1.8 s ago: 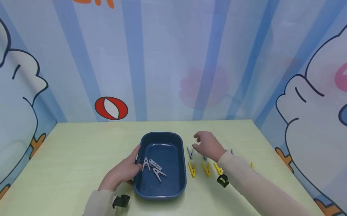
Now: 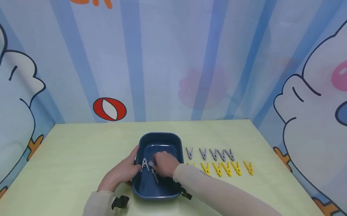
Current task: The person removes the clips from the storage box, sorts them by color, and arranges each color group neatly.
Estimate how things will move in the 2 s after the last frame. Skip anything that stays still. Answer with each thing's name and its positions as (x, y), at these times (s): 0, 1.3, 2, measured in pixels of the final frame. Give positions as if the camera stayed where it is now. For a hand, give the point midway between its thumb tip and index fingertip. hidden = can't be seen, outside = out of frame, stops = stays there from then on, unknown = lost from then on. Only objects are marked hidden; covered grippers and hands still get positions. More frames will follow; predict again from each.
gray clothespin: (152, 164) (161, 153) (185, 141)
right hand: (155, 162) (163, 152) (183, 138)

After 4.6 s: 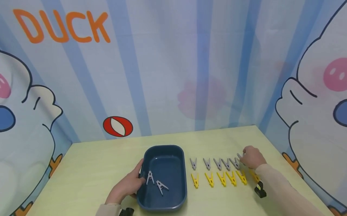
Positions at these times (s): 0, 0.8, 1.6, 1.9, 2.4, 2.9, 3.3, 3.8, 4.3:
gray clothespin: (240, 158) (241, 162) hidden hidden (243, 164) stops
right hand: (237, 153) (238, 159) (231, 148) (214, 146) (185, 152) (164, 165) (160, 178) (158, 181) (159, 183)

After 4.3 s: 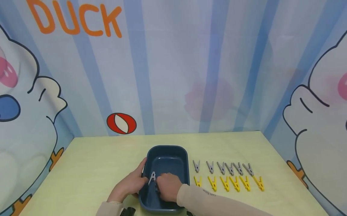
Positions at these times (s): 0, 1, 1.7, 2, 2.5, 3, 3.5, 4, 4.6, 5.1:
gray clothespin: (158, 187) (168, 188) (185, 190) (193, 190) (200, 206) stops
right hand: (161, 184) (168, 181) (183, 177) (190, 183) (197, 197) (196, 200) (196, 198) (191, 179) (168, 172) (157, 172)

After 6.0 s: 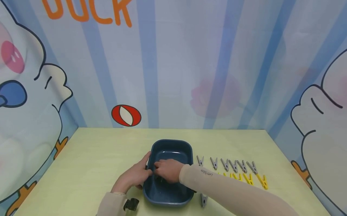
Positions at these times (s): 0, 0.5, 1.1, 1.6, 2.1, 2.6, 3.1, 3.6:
gray clothespin: (159, 176) (164, 175) (171, 165) (181, 160) (195, 166) (212, 178) (218, 192) (220, 196)
right hand: (161, 171) (166, 166) (174, 161) (183, 158) (194, 163) (208, 172) (214, 183) (216, 188)

